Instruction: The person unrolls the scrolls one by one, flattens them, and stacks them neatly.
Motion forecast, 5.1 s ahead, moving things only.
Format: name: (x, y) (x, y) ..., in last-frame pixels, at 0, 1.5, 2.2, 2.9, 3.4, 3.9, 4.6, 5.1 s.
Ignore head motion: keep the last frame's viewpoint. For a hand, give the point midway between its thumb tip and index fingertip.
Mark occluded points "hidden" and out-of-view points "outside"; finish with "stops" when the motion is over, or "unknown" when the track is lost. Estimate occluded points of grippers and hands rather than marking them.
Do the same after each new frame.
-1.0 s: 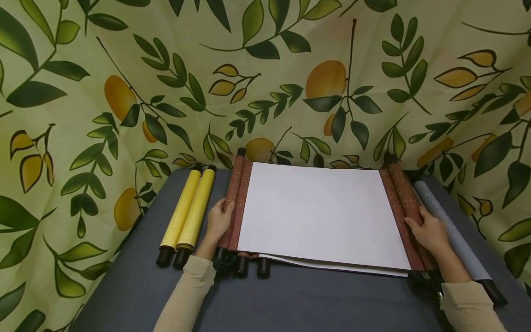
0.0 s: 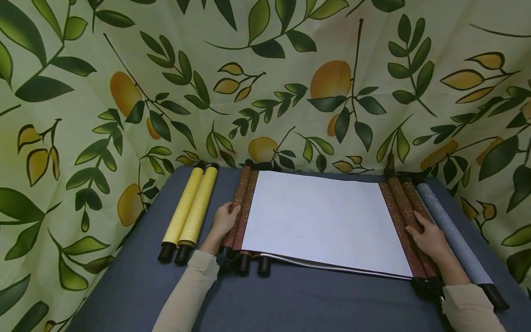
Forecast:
left hand: (236, 205) (238, 210) (218, 200) (179, 201) (174, 211) (178, 217) (180, 219) (189, 219)
right hand: (419, 218) (419, 221) (370, 217) (277, 227) (224, 237) (198, 244) (188, 249) (198, 242)

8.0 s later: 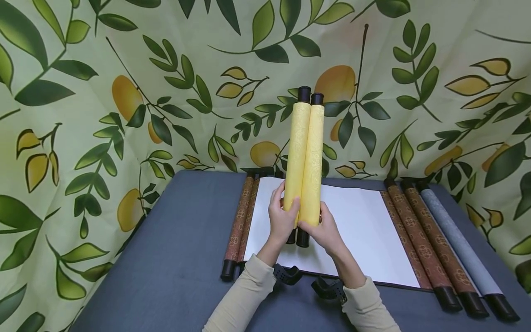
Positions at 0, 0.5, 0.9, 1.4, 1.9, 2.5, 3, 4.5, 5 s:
right hand: (306, 214) (308, 213) (309, 213) (312, 212) (310, 209) (312, 209) (317, 208) (334, 200) (331, 202)

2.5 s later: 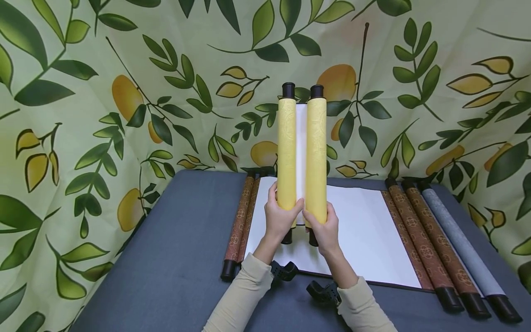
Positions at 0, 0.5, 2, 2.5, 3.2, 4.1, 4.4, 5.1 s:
yellow scroll: (301, 163) (305, 163) (311, 158) (313, 160) (315, 158) (316, 154) stops
left hand: (294, 190) (295, 192) (289, 182) (294, 187) (293, 190) (286, 185) (287, 185) (282, 181)
right hand: (313, 209) (317, 207) (334, 200) (331, 202) (335, 202) (342, 200) (346, 197) (354, 198)

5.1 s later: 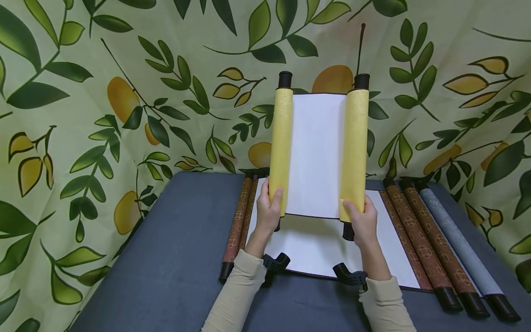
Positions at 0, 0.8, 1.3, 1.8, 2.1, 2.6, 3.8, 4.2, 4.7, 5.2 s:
left hand: (280, 182) (282, 186) (280, 185) (276, 184) (273, 181) (269, 182) (269, 184) (267, 183) (263, 182) (261, 182)
right hand: (352, 198) (348, 201) (352, 198) (358, 198) (360, 196) (362, 195) (358, 200) (361, 197) (367, 196) (363, 199)

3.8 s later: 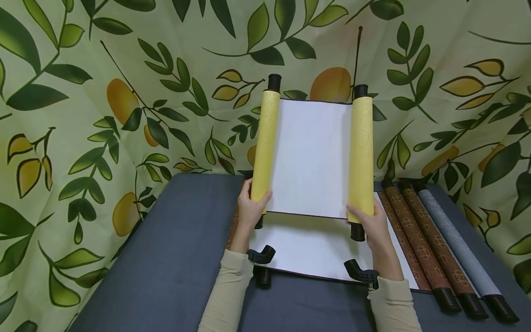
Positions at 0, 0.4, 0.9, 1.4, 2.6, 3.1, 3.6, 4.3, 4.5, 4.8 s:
left hand: (267, 185) (266, 184) (262, 183) (260, 183) (259, 184) (259, 186) (259, 186) (254, 185) stops
right hand: (357, 201) (360, 198) (366, 197) (361, 200) (370, 197) (374, 197) (370, 200) (377, 199) stops

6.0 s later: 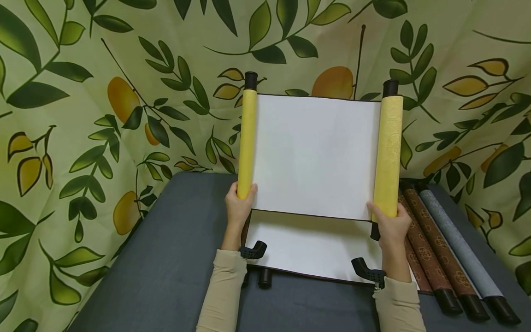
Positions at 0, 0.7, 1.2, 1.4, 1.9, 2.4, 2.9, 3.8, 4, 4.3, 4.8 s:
left hand: (252, 185) (250, 184) (248, 185) (247, 185) (246, 181) (243, 185) (242, 185) (239, 184) stops
right hand: (382, 202) (385, 201) (393, 201) (393, 200) (397, 203) (397, 204) (398, 206) (403, 208) stops

